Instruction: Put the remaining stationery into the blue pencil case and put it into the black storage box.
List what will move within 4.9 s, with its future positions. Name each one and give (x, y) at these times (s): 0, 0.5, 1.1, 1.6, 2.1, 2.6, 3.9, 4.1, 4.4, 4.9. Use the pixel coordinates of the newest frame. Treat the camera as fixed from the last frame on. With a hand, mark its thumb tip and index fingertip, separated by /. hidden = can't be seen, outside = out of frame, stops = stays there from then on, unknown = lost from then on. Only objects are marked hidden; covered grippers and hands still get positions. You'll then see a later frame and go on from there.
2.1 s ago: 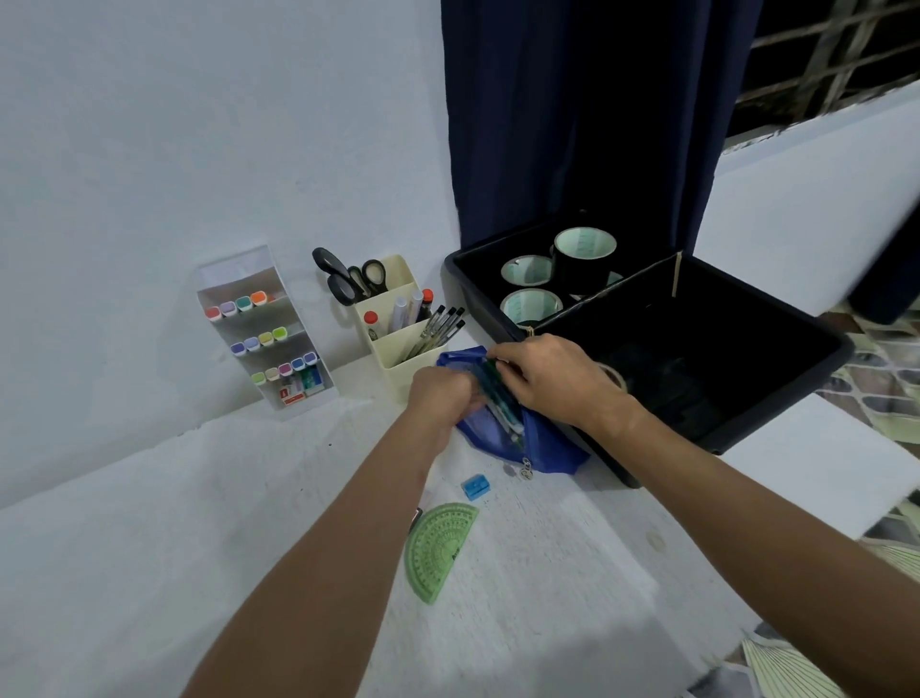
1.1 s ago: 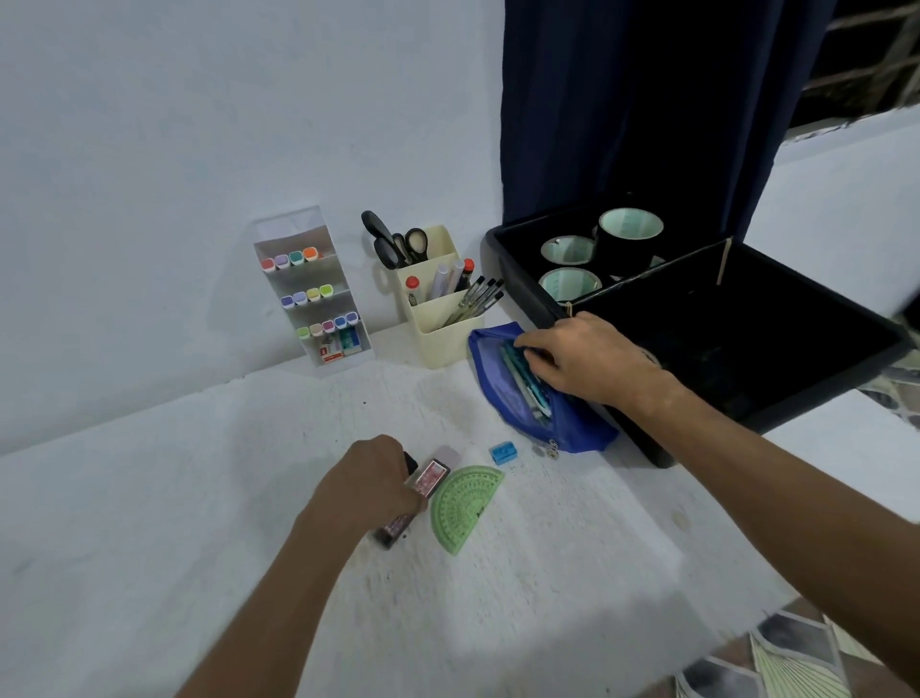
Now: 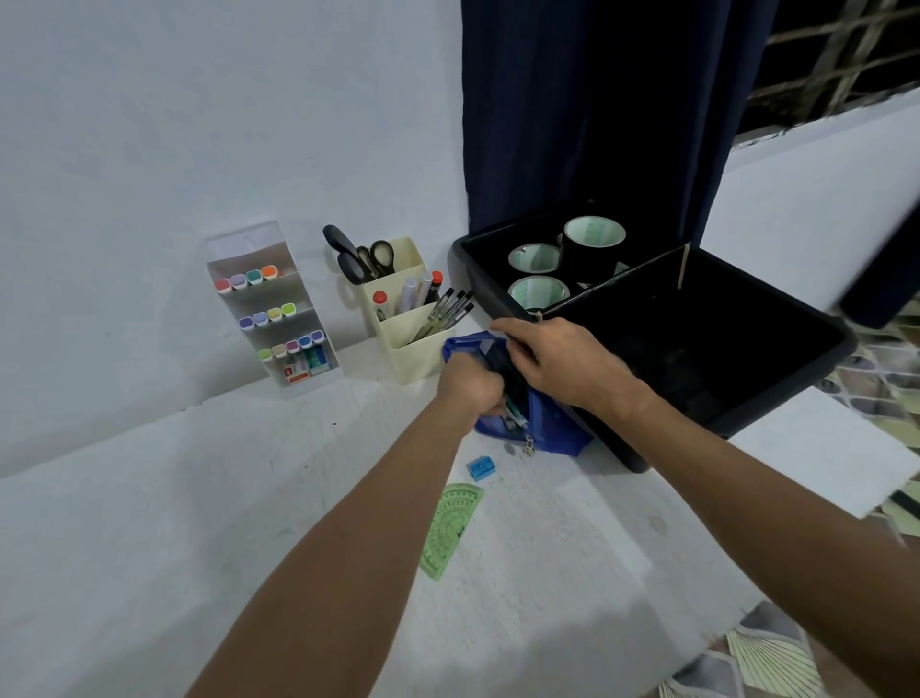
small black eraser: (387, 481) (387, 481) (428, 431) hidden hidden hidden hidden hidden hidden hidden
small blue sharpener: (482, 468) (482, 468) (482, 468) (482, 468) (482, 471) (470, 407) hidden hidden hidden hidden
green protractor: (448, 527) (448, 527) (448, 527) (448, 527) (448, 527) (448, 527) (434, 525) (444, 477) (457, 411) (501, 389)
left hand: (491, 380)/(497, 381) (420, 413)/(422, 400) (441, 440)/(426, 430) (520, 408)/(516, 389) (497, 461)/(479, 436) (479, 417)/(469, 409) (459, 520)/(440, 471) (448, 470)/(430, 457) (459, 374)/(457, 375) (498, 381)/(490, 384)
right hand: (507, 340)/(489, 314) (498, 352)/(483, 338) (500, 344)/(486, 331) (510, 339)/(491, 321) (508, 338)/(491, 322) (506, 337)/(491, 316) (504, 342)/(491, 332) (504, 342)/(494, 336) (505, 342)/(493, 329) (507, 338)/(490, 324)

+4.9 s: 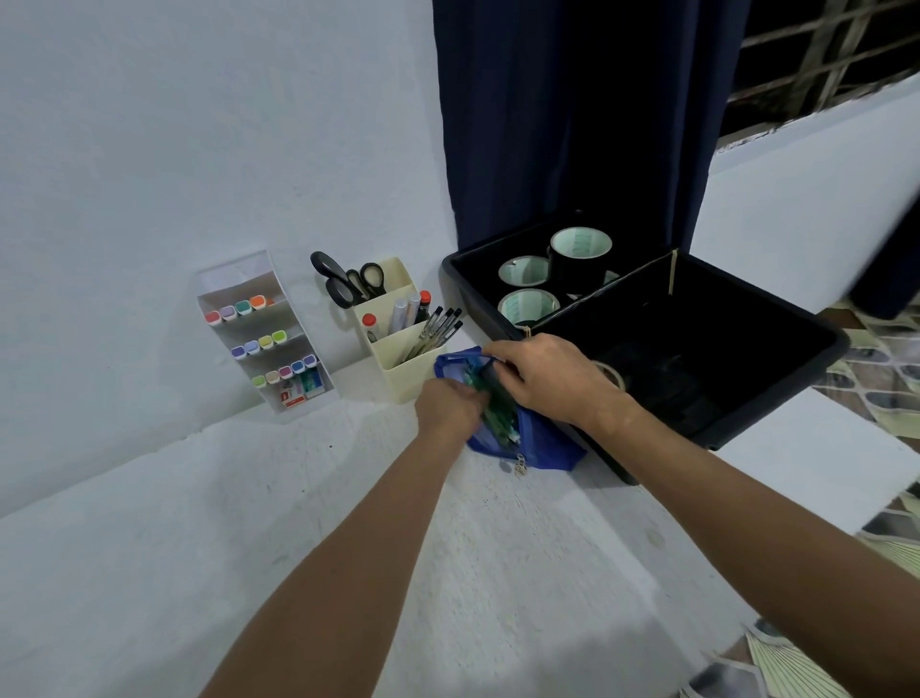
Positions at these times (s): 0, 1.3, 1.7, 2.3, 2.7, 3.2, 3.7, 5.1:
blue pencil case: (509, 417) (480, 433) (505, 424) (521, 410) (525, 396) (508, 384) (492, 369) (729, 295)
green protractor: (492, 406) (491, 435) hidden hidden hidden hidden hidden hidden
left hand: (490, 397)/(482, 400) (459, 407)/(457, 416) (467, 370)/(471, 367) (538, 345)/(533, 357) (530, 331)/(528, 340) (419, 365)/(420, 375) (487, 406)/(470, 371) (678, 316)/(655, 298)
right hand: (494, 355)/(478, 341) (476, 502)/(484, 402) (545, 435)/(535, 433) (528, 374)/(523, 358) (528, 368)/(520, 350) (575, 329)/(567, 321) (517, 310)/(499, 308) (707, 312)/(707, 289)

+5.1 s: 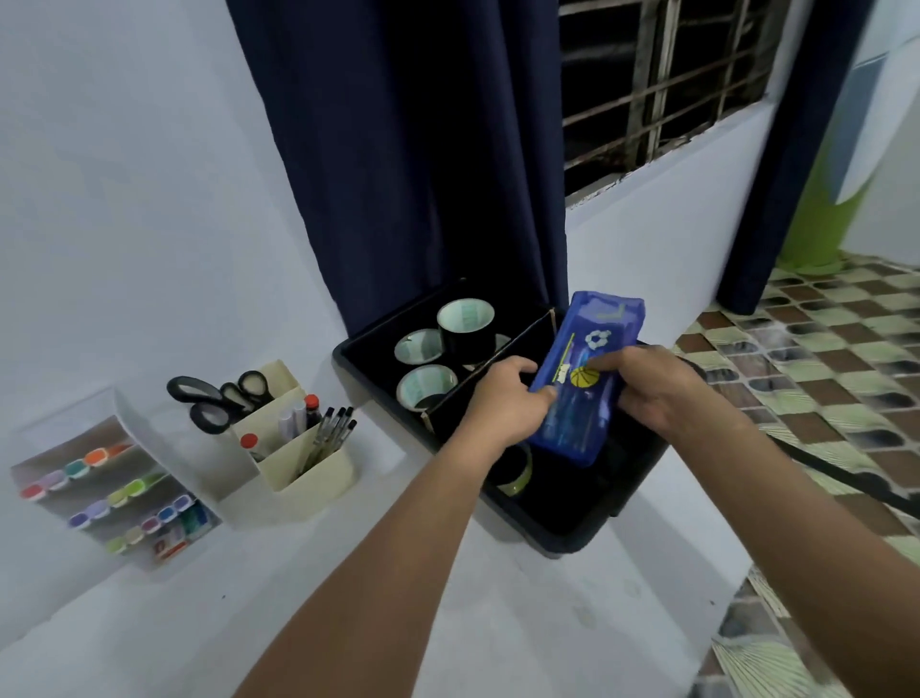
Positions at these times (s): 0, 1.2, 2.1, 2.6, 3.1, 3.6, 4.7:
blue pencil case: (586, 374) (565, 422) (568, 450) (567, 436) stops
cream pen holder: (292, 443) (292, 443) (292, 443) (292, 443) (292, 443) (285, 445) (230, 472)
left hand: (559, 384)/(538, 366) (546, 457)/(540, 435) (545, 472)/(541, 465) (419, 385)/(432, 394) (104, 518)/(31, 522) (192, 481)/(83, 496) (195, 477)/(98, 498)
right hand: (584, 373)/(580, 351) (565, 411)/(568, 377) (548, 441)/(558, 400) (477, 381)/(472, 367) (267, 422)/(282, 396) (264, 383)/(294, 419) (252, 421)/(253, 435)

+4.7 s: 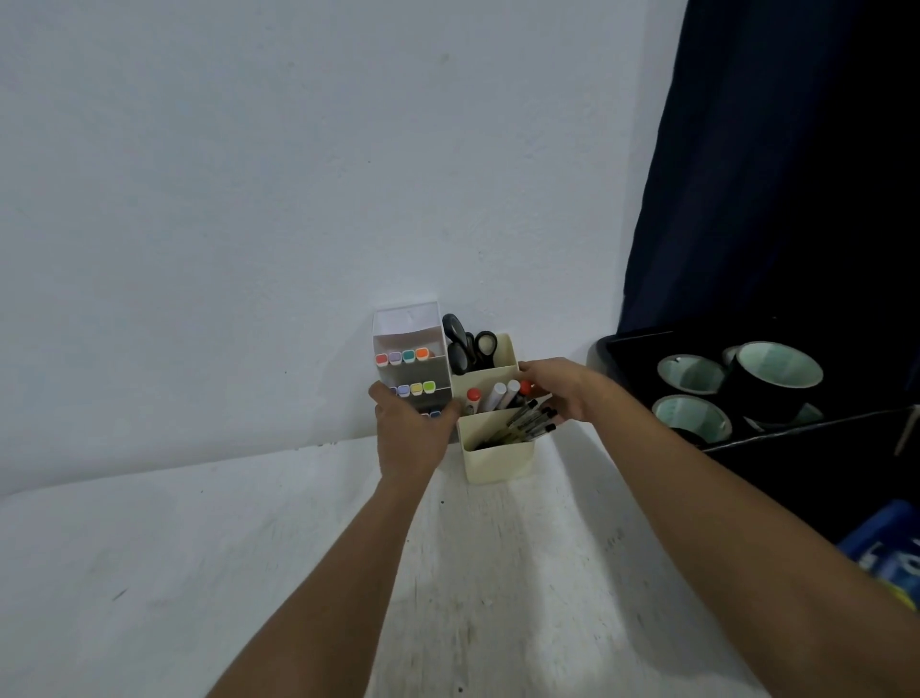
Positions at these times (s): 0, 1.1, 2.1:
clear marker organizer: (413, 373) (419, 399) (419, 399)
cream pen holder: (490, 410) (500, 436) (500, 436)
black storage box: (791, 453) (816, 510) (732, 521)
left hand: (465, 400)/(401, 382) (774, 584)/(699, 488) (659, 597)/(633, 541)
right hand: (518, 375)/(512, 387) outside outside

